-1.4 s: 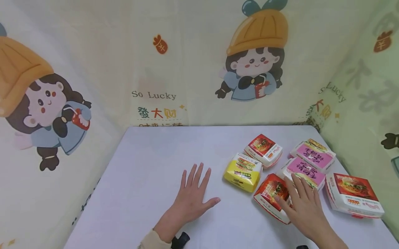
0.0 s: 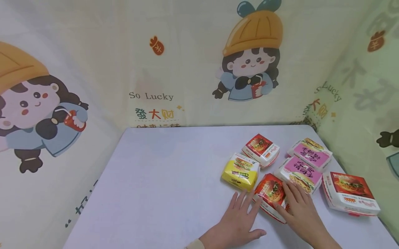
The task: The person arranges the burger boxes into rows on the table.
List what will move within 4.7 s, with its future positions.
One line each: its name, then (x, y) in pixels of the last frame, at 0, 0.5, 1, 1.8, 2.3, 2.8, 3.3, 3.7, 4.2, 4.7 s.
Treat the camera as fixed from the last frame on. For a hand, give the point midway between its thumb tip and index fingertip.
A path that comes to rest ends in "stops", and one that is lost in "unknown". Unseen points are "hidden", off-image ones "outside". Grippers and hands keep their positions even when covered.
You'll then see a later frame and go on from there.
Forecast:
red and white burger box: (271, 197) (269, 198) (265, 200) (256, 200) (254, 200) (252, 201) (247, 203) (244, 204) (233, 204) (220, 202)
left hand: (266, 217) (263, 214) (257, 212) (250, 211) (248, 207) (246, 206) (248, 210) (242, 209) (232, 208) (219, 206)
right hand: (279, 195) (276, 199) (271, 200) (260, 200) (257, 200) (256, 208) (250, 211) (247, 212) (237, 211) (227, 210)

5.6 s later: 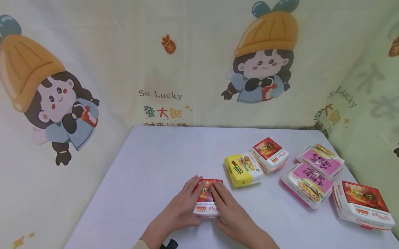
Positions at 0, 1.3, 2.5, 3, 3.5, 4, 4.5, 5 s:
red and white burger box: (208, 197) (193, 193) (181, 192) (179, 193) stops
left hand: (204, 202) (191, 197) (178, 195) (178, 197) (177, 198) (180, 197) (194, 193) (201, 189)
right hand: (213, 206) (196, 202) (186, 201) (184, 203) (184, 204) (191, 203) (206, 195) (218, 190)

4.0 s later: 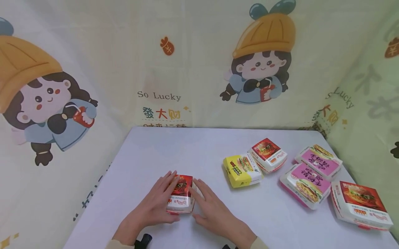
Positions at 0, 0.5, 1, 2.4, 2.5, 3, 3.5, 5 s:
left hand: (179, 199) (193, 194) (200, 190) (221, 180) unknown
right hand: (189, 204) (205, 196) (217, 190) (242, 181) (242, 181) (243, 181) (243, 182) (250, 180)

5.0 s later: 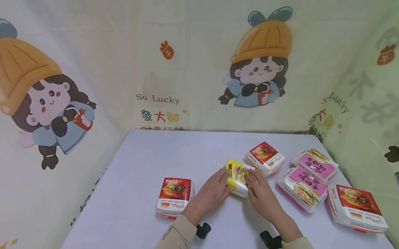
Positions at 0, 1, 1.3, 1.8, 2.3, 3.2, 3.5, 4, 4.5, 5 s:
yellow burger box: (239, 178) (236, 183) (235, 184) (234, 185) (233, 185) (231, 191) (229, 195) (226, 197) (223, 200) (220, 201)
left hand: (230, 182) (232, 186) (232, 187) (232, 190) (230, 188) (230, 193) unknown
right hand: (248, 183) (247, 193) (245, 195) (243, 197) (241, 196) (235, 200) (232, 202) (227, 203) (224, 206) (221, 209)

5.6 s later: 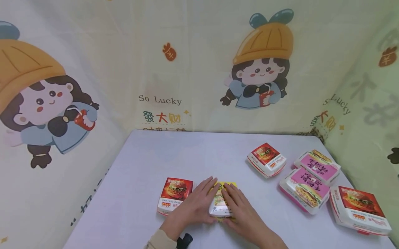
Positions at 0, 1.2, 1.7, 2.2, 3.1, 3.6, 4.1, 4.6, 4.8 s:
left hand: (220, 204) (223, 205) (231, 200) (239, 198) (250, 195) (253, 196) unknown
right hand: (222, 209) (227, 209) (239, 203) (258, 195) (295, 189) (300, 189) (304, 189) (301, 191) (298, 192)

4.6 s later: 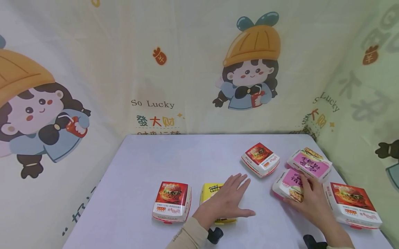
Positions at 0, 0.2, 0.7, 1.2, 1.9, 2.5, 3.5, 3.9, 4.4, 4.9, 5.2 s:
pink and white burger box: (294, 187) (291, 188) (283, 190) (277, 190) (269, 194) (265, 199) stops
left hand: (254, 197) (255, 198) (262, 199) (266, 201) (265, 201) (263, 202) stops
right hand: (294, 189) (292, 190) (284, 194) (280, 195) (270, 199) (264, 204) stops

